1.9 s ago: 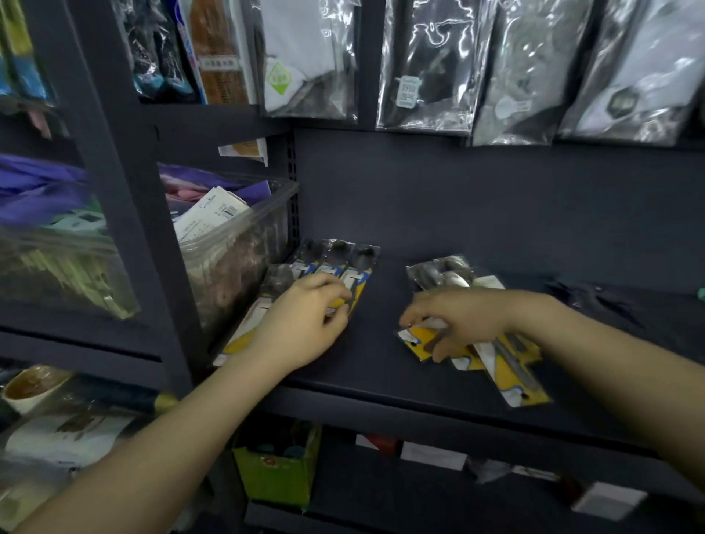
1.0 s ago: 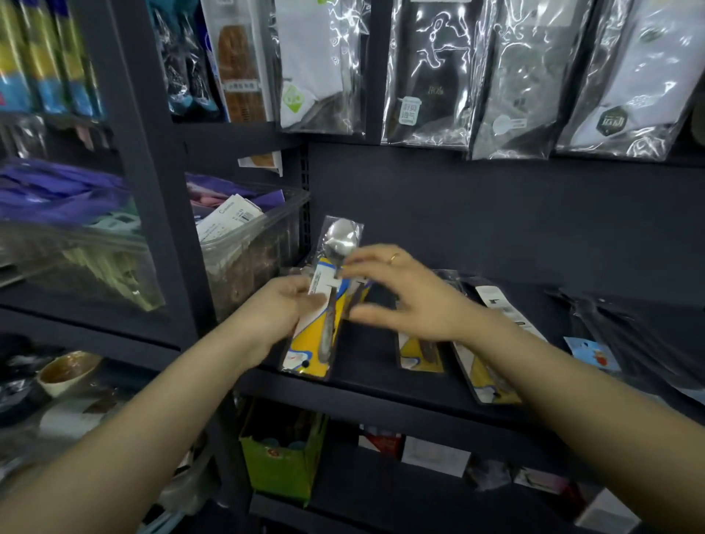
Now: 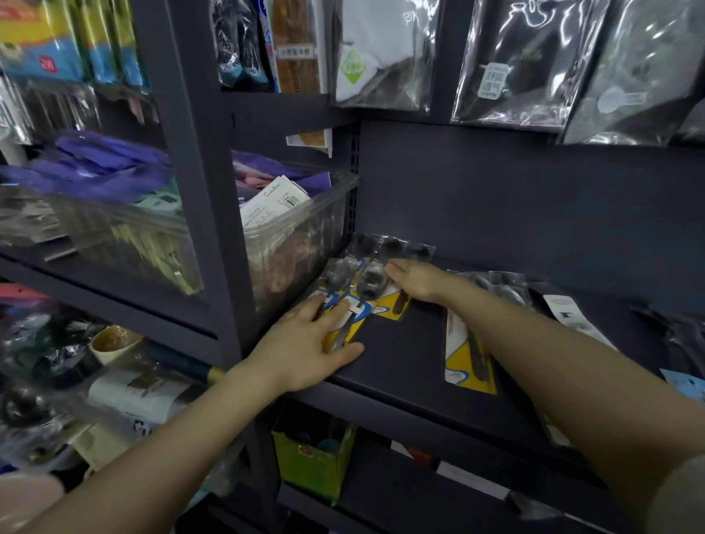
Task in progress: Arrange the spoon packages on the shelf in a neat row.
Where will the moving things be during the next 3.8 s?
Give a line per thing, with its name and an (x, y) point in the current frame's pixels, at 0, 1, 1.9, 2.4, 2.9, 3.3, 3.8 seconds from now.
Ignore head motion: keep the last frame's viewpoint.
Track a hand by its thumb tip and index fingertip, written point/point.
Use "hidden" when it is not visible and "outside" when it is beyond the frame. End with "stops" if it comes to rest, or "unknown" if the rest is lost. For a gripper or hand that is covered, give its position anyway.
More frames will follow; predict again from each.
yellow-card spoon package: hidden (492, 347) (488, 304) (490, 292) (513, 272) (501, 273) (417, 296)
yellow-card spoon package: hidden hidden (519, 336) (518, 334) (552, 311) (472, 280) (343, 316)
yellow-card spoon package: hidden hidden (565, 348) (554, 349) (558, 324) (463, 292) (331, 320)
left hand: (366, 343)/(351, 294) (475, 346)/(462, 304) (526, 290)/(500, 299) (499, 270)/(504, 282) (527, 226)/(545, 226) (495, 250)/(498, 252) (357, 268)/(385, 293)
right hand: (387, 263)/(387, 263) (468, 315)/(475, 263) (525, 257)/(527, 255) (522, 256)/(516, 265) (531, 214)/(525, 218) (522, 225)/(516, 233) (443, 259)/(438, 256)

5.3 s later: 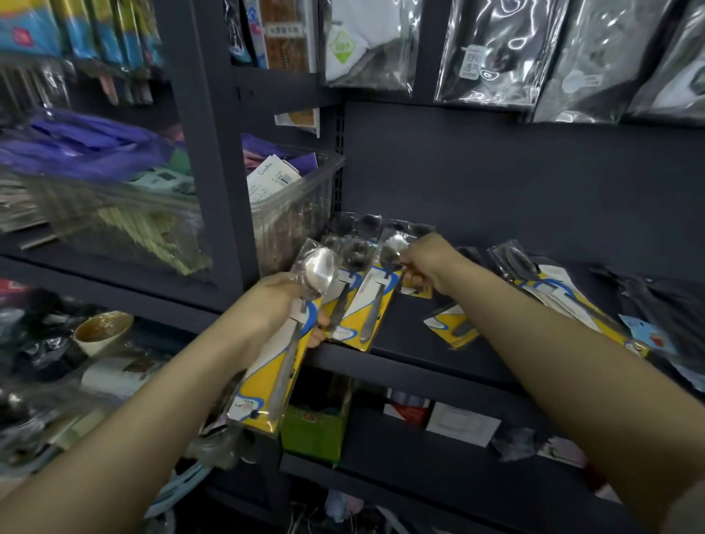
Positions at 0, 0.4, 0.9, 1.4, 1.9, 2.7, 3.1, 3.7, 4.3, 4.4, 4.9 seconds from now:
yellow-card spoon package: (283, 344) (320, 343) (402, 297) (409, 304) (420, 295) stops
yellow-card spoon package: hidden hidden hidden hidden (563, 299) (504, 243) (430, 267) (450, 269) (463, 257) stops
yellow-card spoon package: hidden hidden hidden hidden hidden (490, 251) (405, 266) (413, 304) (439, 311) (440, 314) (445, 316)
left hand: (310, 286)/(315, 298) (338, 282)/(351, 295) (405, 355)/(401, 315) (410, 364)/(397, 334) (491, 344)/(481, 314) (502, 215)/(514, 227) (406, 241)/(412, 257) (415, 265)/(416, 272) (461, 327)/(454, 295) (463, 348)/(455, 295) (476, 359)/(469, 295)
right hand: (402, 260)/(406, 267) (385, 230)/(388, 260) (425, 265)/(434, 268) (446, 266)/(442, 269) (523, 279)/(515, 261) (496, 185)/(498, 183) (454, 227)/(458, 228) (457, 243)/(453, 237) (476, 303)/(459, 295) (475, 306)/(454, 291) (515, 315)/(522, 297)

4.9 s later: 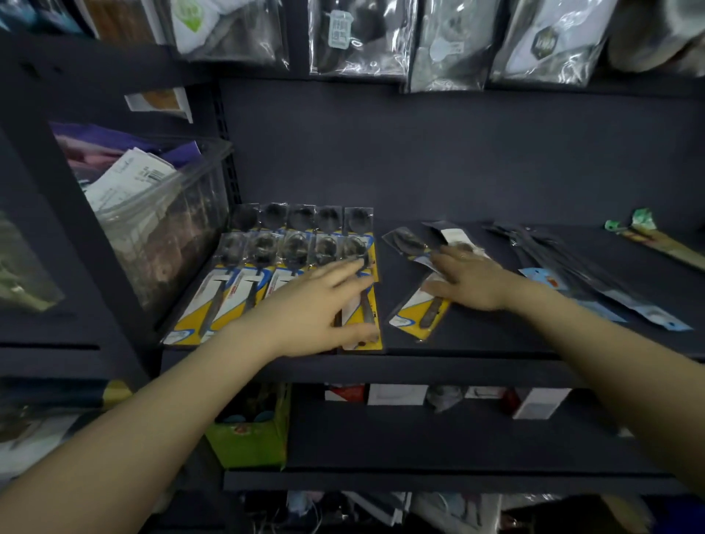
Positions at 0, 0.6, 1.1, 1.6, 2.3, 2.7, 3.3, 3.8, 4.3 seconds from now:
yellow-card spoon package: hidden (468, 226) (455, 214) (429, 252) (429, 252) (429, 252) (429, 252) (429, 252) (395, 231)
yellow-card spoon package: (426, 303) (470, 296) (399, 261) (409, 221) (421, 268) (459, 290) (419, 300) (391, 293) (382, 298)
yellow-card spoon package: hidden hidden hidden hidden (412, 274) (361, 299) (349, 308) (356, 298) (357, 293)
left hand: (387, 336)/(378, 272) (496, 317)/(439, 282) (384, 275)/(374, 268) (394, 251)/(390, 245) (426, 267)/(430, 269) (362, 277)/(383, 285) (344, 287)/(362, 289) (356, 280)/(367, 278) (353, 277)/(369, 280)
right hand: (423, 282)/(429, 263) (470, 257)/(470, 252) (456, 216)/(445, 223) (419, 178)/(405, 205) (417, 207)/(431, 219) (440, 235)/(438, 244) (408, 253)/(414, 261) (388, 243)/(407, 230) (373, 241)/(376, 230)

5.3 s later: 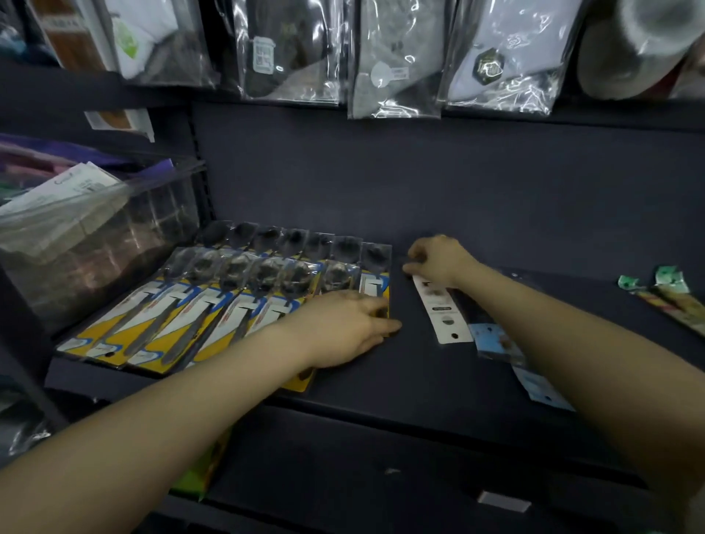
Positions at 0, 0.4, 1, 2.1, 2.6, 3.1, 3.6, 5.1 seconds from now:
yellow-card spoon package with white back: (441, 306) (458, 308) (354, 343) (354, 351) stops
clear spoon package with blue tag: hidden hidden hidden (498, 327) (525, 336) (528, 306) (505, 314) (485, 293)
clear spoon package with blue tag: hidden hidden hidden hidden hidden (544, 332) (525, 292) hidden
left hand: (387, 330)/(406, 311) (377, 319)/(394, 297) (341, 413)/(368, 335) (463, 319)/(459, 298) (464, 311)/(465, 303) (492, 262)/(503, 280) (483, 263)/(483, 266) (460, 255)/(463, 255)
right hand: (401, 265)/(410, 257) (420, 258)/(426, 242) (372, 287)/(369, 277) (494, 310)/(495, 298) (489, 317)/(526, 312) (500, 281)/(495, 289) (487, 275)/(492, 287) (502, 302)/(487, 294)

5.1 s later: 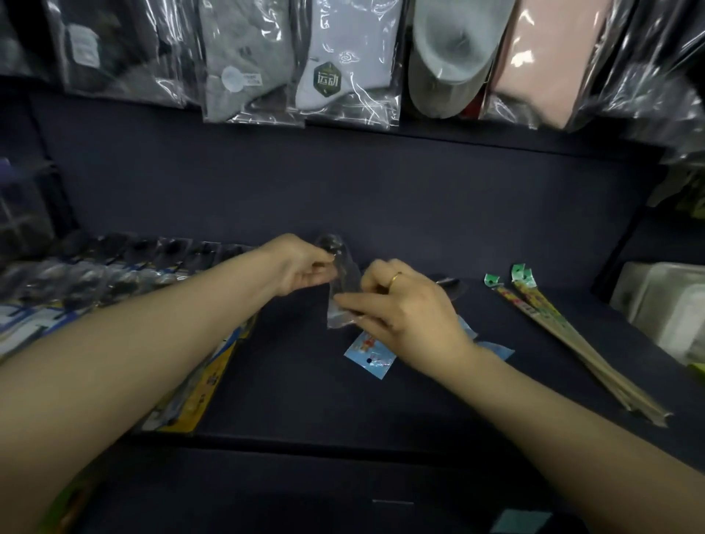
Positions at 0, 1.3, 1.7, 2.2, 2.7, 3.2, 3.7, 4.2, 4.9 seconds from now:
clear spoon package with blue tag: (347, 297) (312, 298) (304, 298) (306, 287) stops
clear spoon package with blue tag: hidden (367, 316) (367, 316) (375, 326) (406, 333) (471, 327) (473, 330) (400, 301) (277, 348)
left hand: (334, 261)/(334, 261) (230, 413)/(267, 322) (236, 385)/(270, 306) (318, 334)/(332, 309) (343, 296)/(361, 289) (431, 279)/(445, 299) (428, 269)/(426, 264) (378, 274)/(380, 273) (287, 325)/(289, 310)
right hand: (350, 305)/(341, 298) (290, 321)/(306, 279) (290, 303)/(306, 273) (368, 364)/(364, 319) (390, 366)/(387, 343) (452, 328)/(443, 329) (463, 354)/(468, 296) (391, 354)/(379, 322) (297, 354)/(292, 371)

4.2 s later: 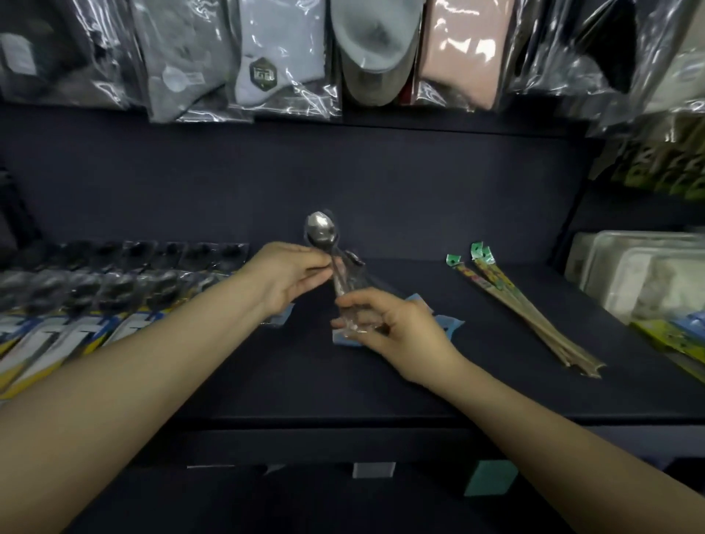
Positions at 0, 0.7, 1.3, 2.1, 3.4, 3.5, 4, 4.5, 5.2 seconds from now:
clear spoon package with blue tag: (339, 277) (230, 332) (224, 356) (241, 363) stops
clear spoon package with blue tag: (332, 283) (332, 283) (332, 283) (371, 278) (422, 241) (399, 245) (328, 256) (279, 251) (288, 262)
clear spoon package with blue tag: (389, 308) (389, 308) (389, 308) (391, 296) (441, 316) stops
left hand: (332, 258)/(336, 258) (249, 314)/(251, 300) (261, 345)/(282, 305) (317, 279)/(319, 284) (398, 253)/(404, 264) (395, 227)/(407, 235) (318, 215)/(332, 214) (289, 236)/(289, 238) (311, 267)/(312, 268)
right hand: (345, 331)/(332, 302) (256, 339)/(252, 355) (288, 379)/(250, 359) (372, 287)/(385, 285) (430, 248)/(431, 250) (399, 255)/(399, 252) (343, 292)/(343, 297) (298, 286)/(321, 237) (310, 274)/(311, 280)

